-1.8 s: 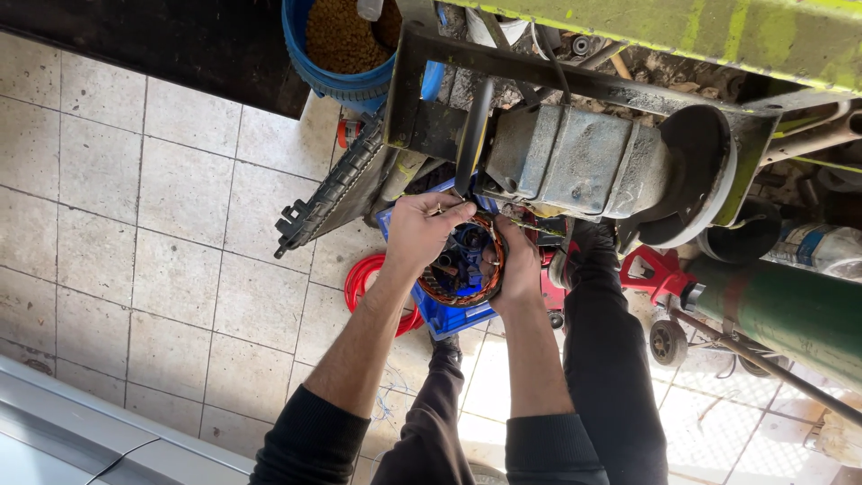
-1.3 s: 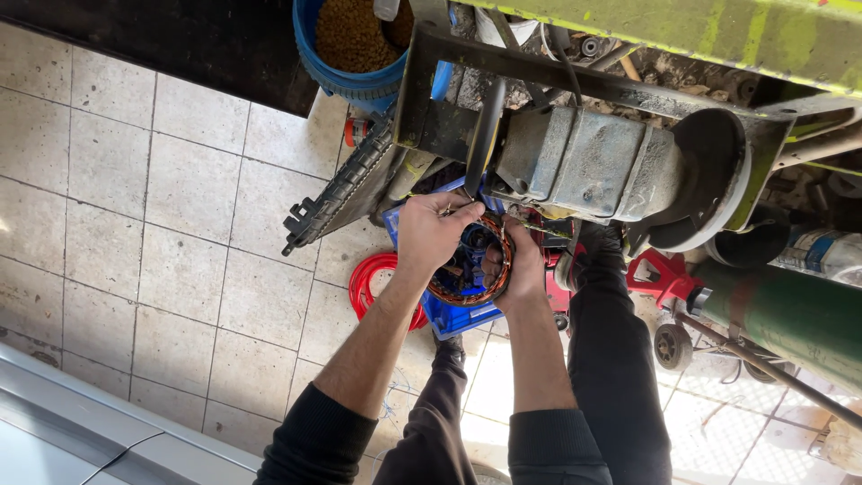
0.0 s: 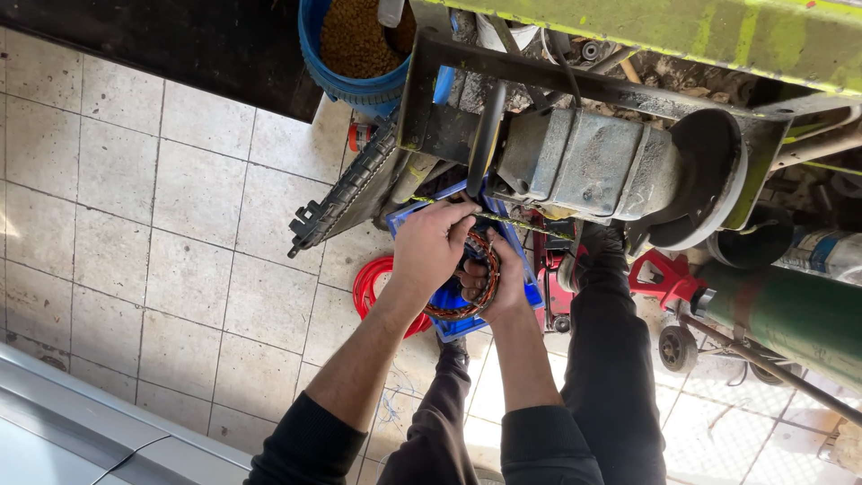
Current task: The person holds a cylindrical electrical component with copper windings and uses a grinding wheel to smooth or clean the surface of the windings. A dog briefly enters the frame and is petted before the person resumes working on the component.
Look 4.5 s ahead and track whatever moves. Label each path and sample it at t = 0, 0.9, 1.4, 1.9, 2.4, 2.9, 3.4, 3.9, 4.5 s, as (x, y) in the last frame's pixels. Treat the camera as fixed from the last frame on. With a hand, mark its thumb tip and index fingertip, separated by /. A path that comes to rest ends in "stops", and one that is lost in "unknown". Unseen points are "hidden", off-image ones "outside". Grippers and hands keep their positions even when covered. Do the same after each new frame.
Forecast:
copper-wound alternator stator ring: (455, 272) (448, 260) (447, 256) (443, 256) (437, 249) (434, 246) (450, 265) (463, 299) (464, 276)
left hand: (472, 216)/(473, 207) (470, 210)/(443, 191) (470, 205)/(454, 174) (464, 210)/(449, 184) (467, 208)/(467, 163) (462, 206)/(467, 161) (457, 222)/(455, 202) (456, 258)/(475, 238) (462, 222)/(471, 216)
right hand: (493, 227)/(477, 249) (492, 217)/(477, 236) (494, 217)/(476, 230) (490, 220)/(476, 234) (492, 222)/(472, 232) (491, 222)/(473, 233) (499, 232)/(468, 242) (508, 240)/(465, 263) (521, 251)/(490, 253)

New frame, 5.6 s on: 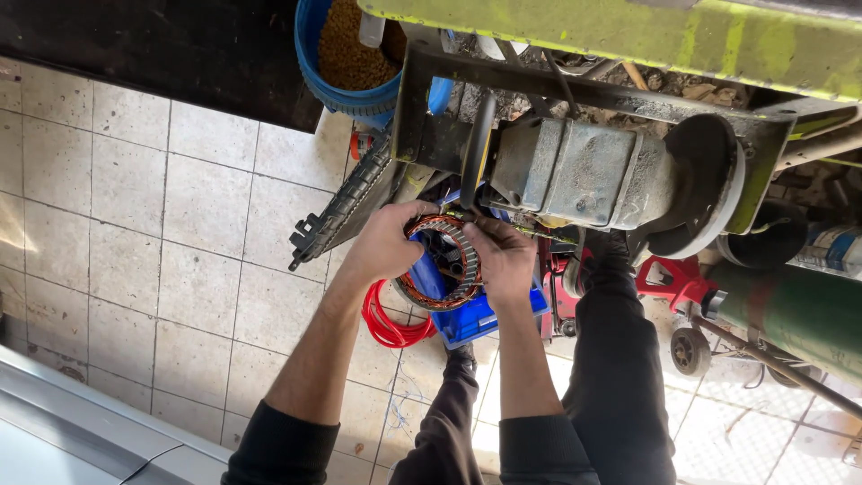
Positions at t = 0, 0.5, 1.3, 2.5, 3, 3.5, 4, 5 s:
copper-wound alternator stator ring: (435, 263) (423, 252) (417, 244) (417, 241) (413, 239) stops
left hand: (415, 243)/(437, 211) (406, 230)/(426, 199) (406, 219)/(430, 196) (402, 215)/(434, 195) (403, 214)/(432, 195) stops

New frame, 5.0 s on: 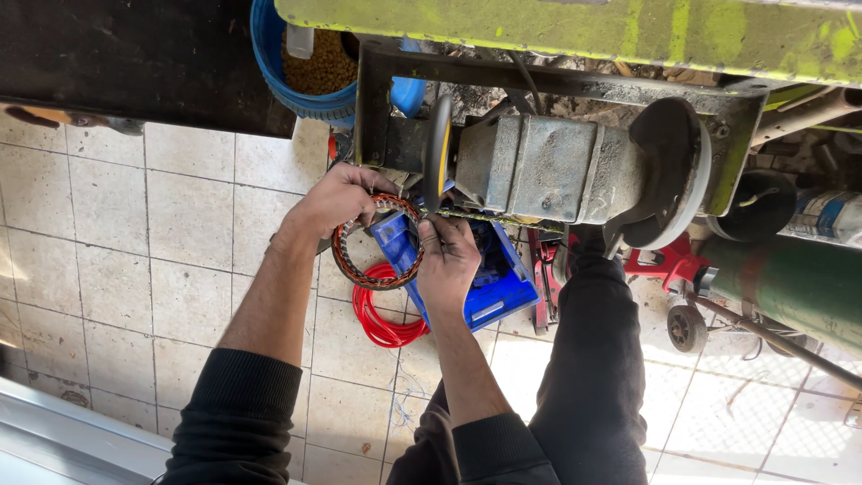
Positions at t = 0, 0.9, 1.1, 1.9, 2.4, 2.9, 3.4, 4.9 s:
copper-wound alternator stator ring: (379, 241) (428, 295) (452, 302) (442, 320) (446, 271) (439, 265) stops
left hand: (370, 215)/(396, 195) (394, 278)/(404, 246) (437, 282)/(425, 264) (427, 258)/(432, 269) (434, 221)/(438, 217) (424, 215)/(430, 211) stops
right hand: (424, 222)/(427, 216) (498, 254)/(458, 241) (526, 265)/(457, 274) (499, 251)/(439, 272) (500, 245)/(454, 235) (489, 242)/(443, 233) (488, 239)/(445, 230) (487, 243)/(437, 227)

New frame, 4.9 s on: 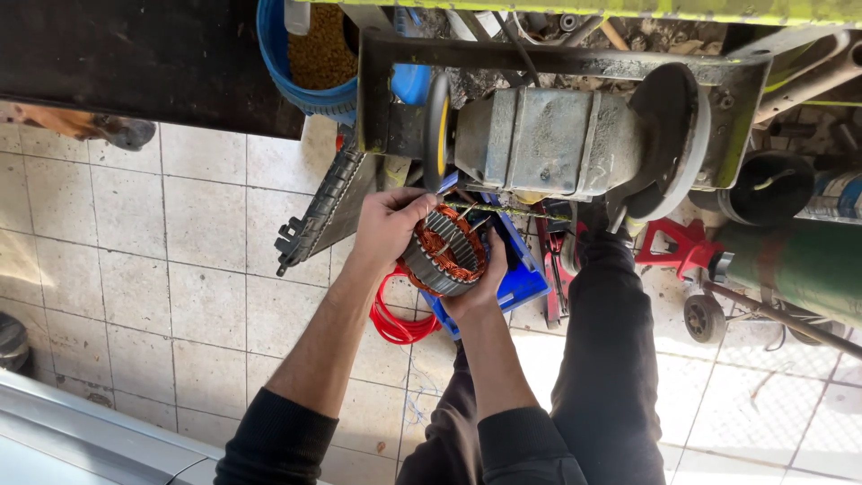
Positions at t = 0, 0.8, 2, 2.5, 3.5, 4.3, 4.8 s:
copper-wound alternator stator ring: (443, 252) (450, 272) (430, 261) (424, 257) (451, 288) (447, 255) (446, 251)
left hand: (431, 200)/(436, 196) (435, 221)/(444, 213) (424, 219)/(420, 212) (424, 218)/(422, 217) (426, 247)/(434, 231) (434, 202)/(441, 200) (432, 195)/(438, 194)
right hand: (495, 231)/(446, 216) (490, 234)/(438, 235) (465, 240)/(423, 252) (450, 234)/(421, 243) (473, 258)/(430, 250) (483, 250)/(458, 239) (483, 245)/(457, 230)

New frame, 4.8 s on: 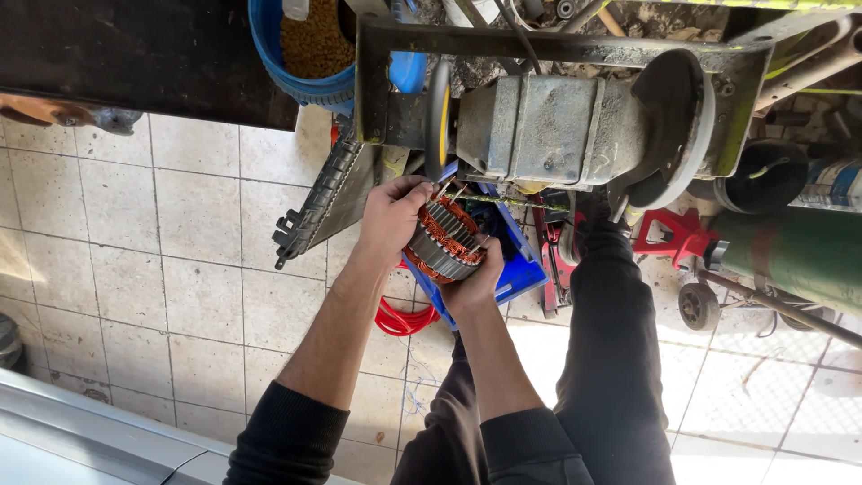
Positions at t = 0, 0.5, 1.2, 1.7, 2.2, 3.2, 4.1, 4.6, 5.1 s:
copper-wound alternator stator ring: (443, 241) (444, 241) (445, 242) (443, 242) (442, 241) (457, 268) (438, 248) (427, 233) (424, 227)
left hand: (427, 184)/(434, 183) (429, 188)/(434, 183) (430, 188)/(436, 184) (426, 189)/(433, 185) (425, 186)/(431, 184) (446, 217)/(462, 210) (470, 220)/(462, 215) (452, 204)/(443, 209) (447, 201)/(440, 207)
right hand: (480, 234)/(453, 220) (481, 235)/(453, 216) (483, 237)/(455, 217) (481, 238)/(458, 223) (481, 237)/(455, 220) (492, 247)/(455, 234) (507, 223)/(455, 209) (495, 208)/(444, 198) (491, 203)/(441, 196)

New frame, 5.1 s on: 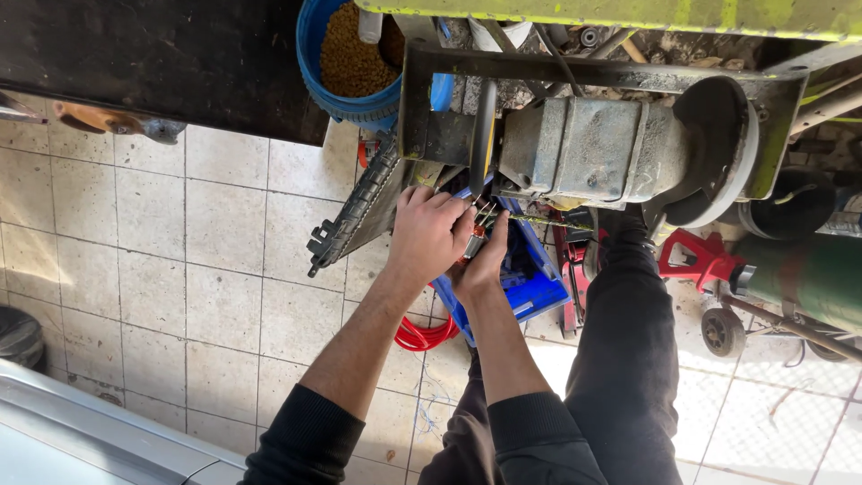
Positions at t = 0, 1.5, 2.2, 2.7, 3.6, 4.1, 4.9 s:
right hand: (508, 215)/(459, 207) (510, 213)/(470, 205) (510, 213)/(470, 205) (490, 210)/(465, 211) (487, 204)/(465, 205) (475, 197)/(458, 208) (466, 198)/(446, 205)

